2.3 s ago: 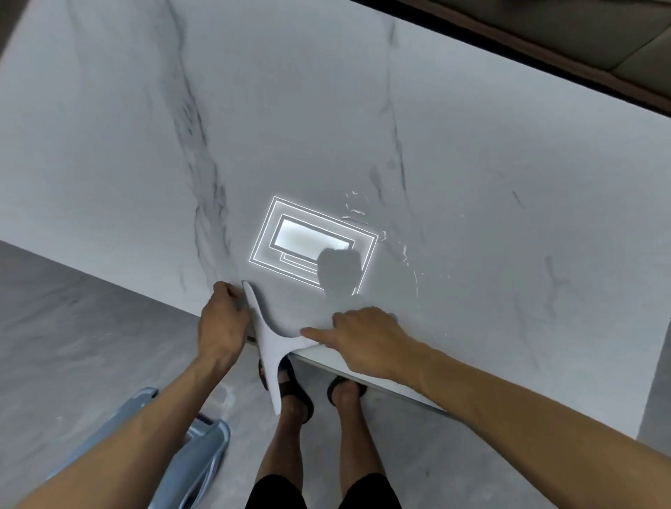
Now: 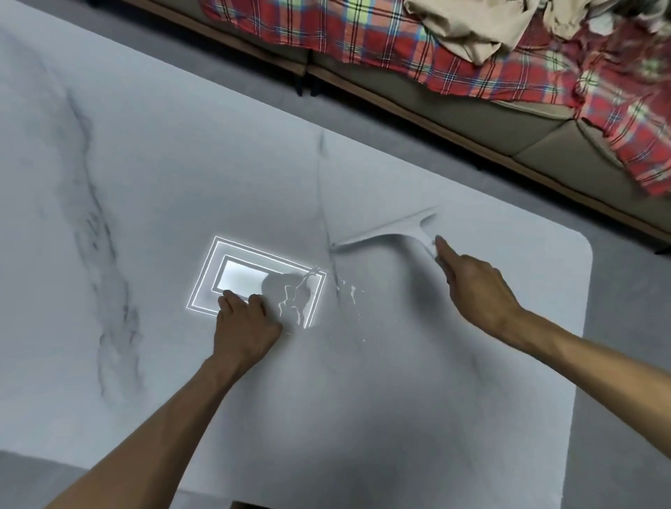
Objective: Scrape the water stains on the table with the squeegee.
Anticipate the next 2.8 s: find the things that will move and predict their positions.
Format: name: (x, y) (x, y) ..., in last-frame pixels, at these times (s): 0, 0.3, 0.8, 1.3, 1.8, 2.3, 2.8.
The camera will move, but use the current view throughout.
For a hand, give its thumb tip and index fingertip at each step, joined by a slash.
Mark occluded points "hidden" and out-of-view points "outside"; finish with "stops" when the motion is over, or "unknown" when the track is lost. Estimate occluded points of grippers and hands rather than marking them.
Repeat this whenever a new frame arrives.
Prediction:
white plastic squeegee: (409, 228) (407, 184) (424, 275) (319, 194) (386, 267) (281, 192) (363, 337)
left hand: (270, 320)/(257, 307) (271, 360)/(259, 352) (269, 363)/(259, 350) (264, 360)/(257, 337) (267, 365)/(263, 347) (258, 368)/(261, 353) (248, 363)/(252, 361)
right hand: (442, 248)/(432, 220) (424, 217)/(415, 194) (452, 294)/(440, 263) (348, 223)/(338, 198) (424, 281)/(409, 258) (312, 223)/(301, 194) (439, 358)/(402, 334)

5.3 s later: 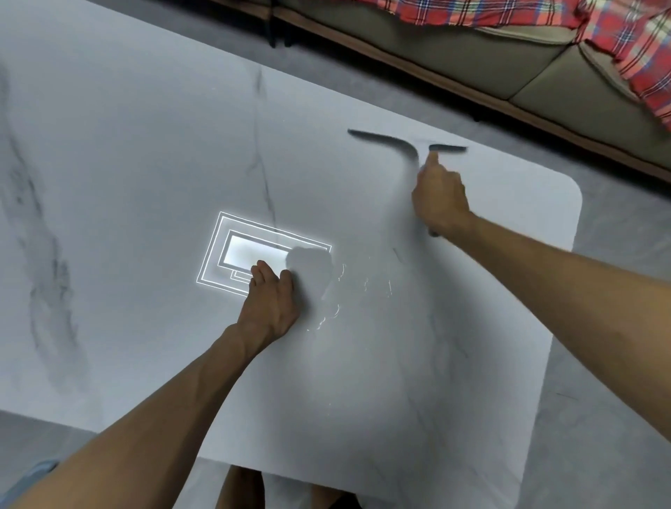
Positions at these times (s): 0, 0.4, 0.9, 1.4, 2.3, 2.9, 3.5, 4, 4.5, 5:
white plastic squeegee: (421, 148) (401, 269) (298, 348) (160, 413) (334, 414) (357, 458) outside (285, 449) (422, 449) (384, 477)
left hand: (258, 290)/(269, 281) (273, 278)/(281, 282) (205, 326)/(200, 328) (122, 423)/(127, 417) (213, 426)/(218, 425) (272, 495)/(275, 481) outside/(215, 506) (222, 508)/(220, 490) (251, 490)/(251, 469) (309, 499)/(311, 482)
right hand: (430, 183)/(432, 161) (452, 318)/(433, 277) (361, 382)/(334, 354) (250, 408)/(202, 388) (389, 449)/(369, 419) (431, 465)/(400, 446) outside/(277, 499) (344, 443)/(318, 432) (480, 482)/(452, 438) (459, 485)/(422, 464)

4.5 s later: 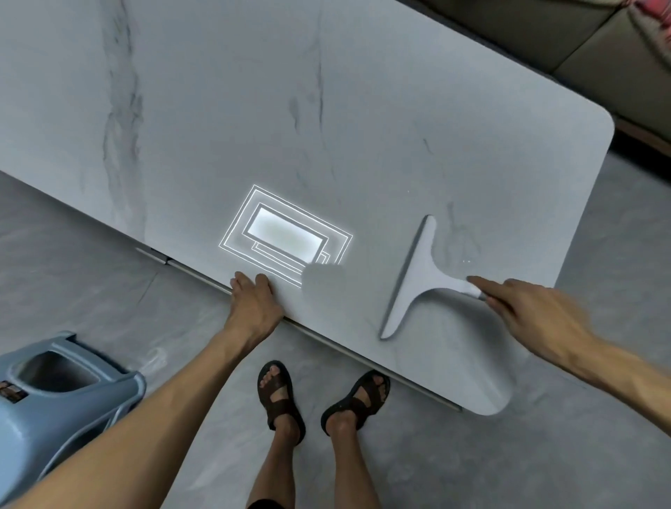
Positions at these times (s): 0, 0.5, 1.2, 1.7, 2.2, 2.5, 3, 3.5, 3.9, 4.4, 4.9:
white plastic squeegee: (428, 277) (385, 320) (363, 350) (445, 318) (350, 271) (488, 256) (550, 80) (500, 162) (501, 74) (483, 191) (577, 81)
left hand: (261, 308)/(263, 297) (312, 325)/(316, 314) (317, 328)/(316, 307) (295, 311)/(299, 301) (283, 278)/(284, 275) (353, 220)/(347, 231) (380, 204)/(373, 196) (392, 213)/(379, 197) (380, 209)/(376, 201) (390, 215)/(381, 197) (409, 217)/(405, 206)
right hand: (480, 293)/(458, 275) (457, 335)/(424, 312) (443, 352)/(400, 336) (512, 331)/(487, 312) (430, 272)/(393, 259) (556, 268)/(532, 252) (564, 96)/(560, 92) (521, 200)/(520, 176) (513, 103)/(504, 93) (536, 232)/(523, 200) (571, 112)/(581, 87)

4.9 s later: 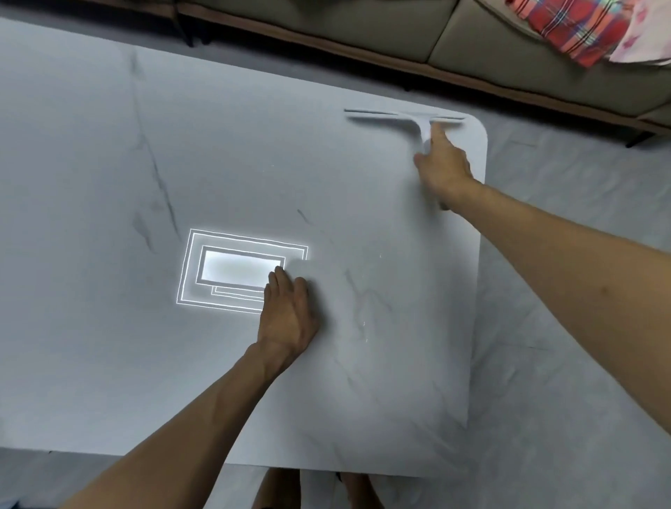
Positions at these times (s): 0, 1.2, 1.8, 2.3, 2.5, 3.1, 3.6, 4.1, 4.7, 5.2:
white plastic squeegee: (423, 121) (453, 221) (342, 123) (331, 225) (402, 268) (338, 380) (326, 366) (467, 338) (316, 433) (424, 440)
left hand: (301, 311)/(297, 293) (303, 312)/(300, 295) (225, 304)/(235, 299) (251, 327)/(256, 315) (290, 347)/(292, 329) (260, 418)/(258, 404) (270, 415)/(271, 406) (296, 417)/(310, 412) (269, 436)/(264, 434) (360, 476)/(360, 459)
right hand: (426, 155)/(430, 123) (448, 277)/(462, 231) (327, 149)/(350, 130) (382, 273)/(368, 237) (455, 317)/(440, 280) (390, 398)/(366, 370) (377, 363)/(354, 348) (526, 360)/(505, 339) (371, 439)/(347, 416) (476, 436)/(451, 418)

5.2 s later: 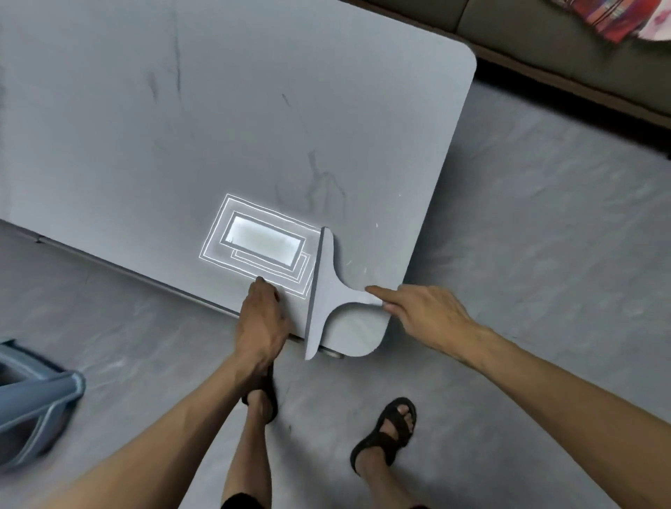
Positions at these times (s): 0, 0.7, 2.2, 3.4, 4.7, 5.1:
white plastic squeegee: (337, 293) (236, 296) (444, 285) (487, 138) (483, 208) (445, 200)
left hand: (271, 311)/(276, 299) (197, 305)/(194, 297) (319, 326)/(324, 314) (337, 280)/(332, 278) (339, 293)/(336, 285) (324, 317)/(327, 308)
right hand: (386, 300)/(368, 282) (275, 283)/(256, 277) (496, 291)/(472, 273) (503, 159)/(492, 171) (512, 226)/(497, 210) (462, 234)/(451, 212)

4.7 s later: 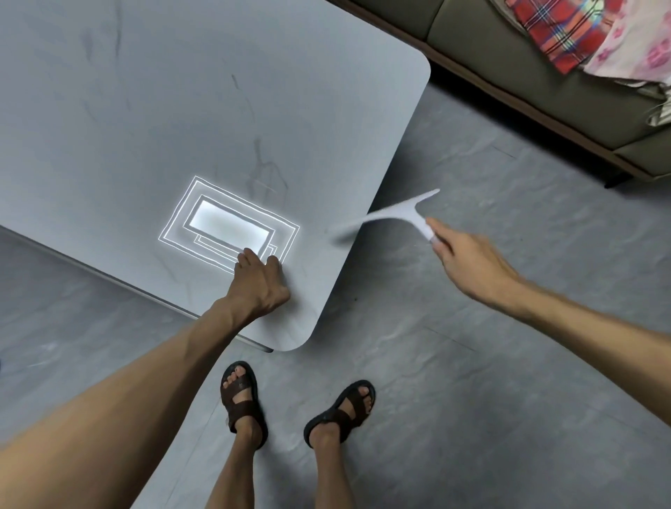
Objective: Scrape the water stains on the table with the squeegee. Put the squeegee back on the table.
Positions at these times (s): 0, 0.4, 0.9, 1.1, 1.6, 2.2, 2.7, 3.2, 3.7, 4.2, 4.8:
white plastic squeegee: (408, 212) (374, 201) (374, 263) (369, 210) (368, 317) (230, 291) (335, 246) (355, 257) outside hidden outside
left hand: (266, 285)/(265, 277) (245, 308)/(252, 300) (244, 309)/(252, 301) (244, 312)/(251, 304) (238, 314)/(241, 309) (163, 300)/(166, 296) (185, 300)/(189, 294) (203, 307)/(209, 304) unknown
right hand: (431, 232)/(422, 216) (387, 236)/(380, 213) (410, 292)/(395, 264) (386, 239)/(382, 219) (411, 338)/(383, 312) (279, 284)/(254, 276) (380, 260)/(362, 244) (394, 304)/(386, 313) outside unknown

